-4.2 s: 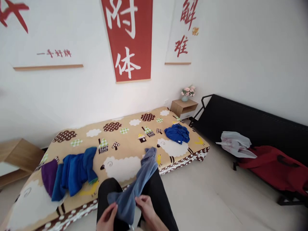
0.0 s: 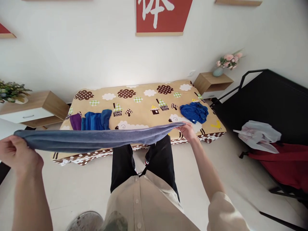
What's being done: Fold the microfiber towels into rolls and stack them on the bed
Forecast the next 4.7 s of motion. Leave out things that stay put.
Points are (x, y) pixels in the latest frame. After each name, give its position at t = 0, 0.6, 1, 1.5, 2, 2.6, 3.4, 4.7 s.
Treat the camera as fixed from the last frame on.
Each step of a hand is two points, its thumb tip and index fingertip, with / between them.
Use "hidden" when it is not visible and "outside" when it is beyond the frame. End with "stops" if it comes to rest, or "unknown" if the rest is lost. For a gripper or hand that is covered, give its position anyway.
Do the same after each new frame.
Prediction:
grey-blue microfiber towel: (108, 138) (134, 125) (145, 113) (147, 119) (149, 118) (151, 119) (145, 112) (146, 122)
left hand: (24, 133)/(30, 130) (66, 110)/(66, 111) (85, 98)/(82, 100) (93, 100)/(90, 102) (94, 105)/(93, 105) (109, 105)/(107, 107) (114, 123)/(113, 124) (117, 137)/(119, 136)
right hand: (179, 124)/(178, 124) (195, 101)/(197, 106) (205, 97)/(207, 98) (204, 100)/(208, 102) (206, 101)/(208, 102) (191, 102)/(192, 102) (177, 117)/(179, 117) (179, 133)/(179, 131)

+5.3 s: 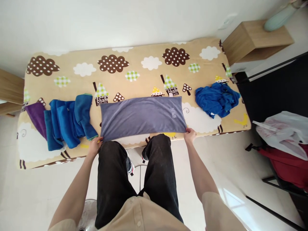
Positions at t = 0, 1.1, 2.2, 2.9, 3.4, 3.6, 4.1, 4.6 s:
left hand: (102, 141)/(104, 139) (102, 119)/(103, 120) (112, 109)/(109, 103) (125, 120)/(123, 111) stops
right hand: (186, 133)/(185, 130) (159, 126)/(161, 119) (160, 127)/(161, 120) (168, 111)/(167, 107) (164, 96)/(164, 98) (164, 95)/(165, 97) (175, 97)/(175, 97) (155, 101)/(155, 96)

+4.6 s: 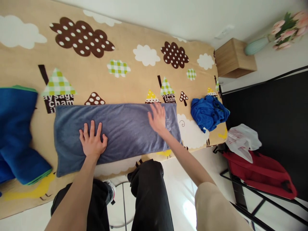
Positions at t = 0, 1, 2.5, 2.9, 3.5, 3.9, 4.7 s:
grey-blue microfiber towel: (128, 131) (128, 131) (136, 131) (132, 130) (132, 130) (132, 130) (126, 131)
left hand: (105, 138)/(102, 123) (104, 137)/(101, 124) (73, 106)/(74, 105) (79, 114)/(76, 103) (95, 125)/(86, 112) stops
right hand: (151, 112)/(151, 104) (139, 131)/(143, 121) unknown

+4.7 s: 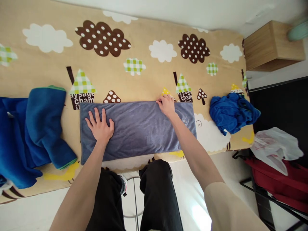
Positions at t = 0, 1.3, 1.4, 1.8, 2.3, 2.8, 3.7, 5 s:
left hand: (112, 121)/(104, 109) (108, 130)/(98, 121) (108, 141)/(95, 133) (81, 176)/(85, 168) outside/(98, 229) outside/(97, 226) (86, 145)/(88, 125) (114, 218)/(115, 199)
right hand: (158, 101)/(158, 101) (180, 128)/(184, 119) (183, 140)/(187, 133) (202, 175)/(201, 161) outside/(170, 223) outside/(168, 220) (126, 181)/(129, 166) (127, 219)/(124, 206)

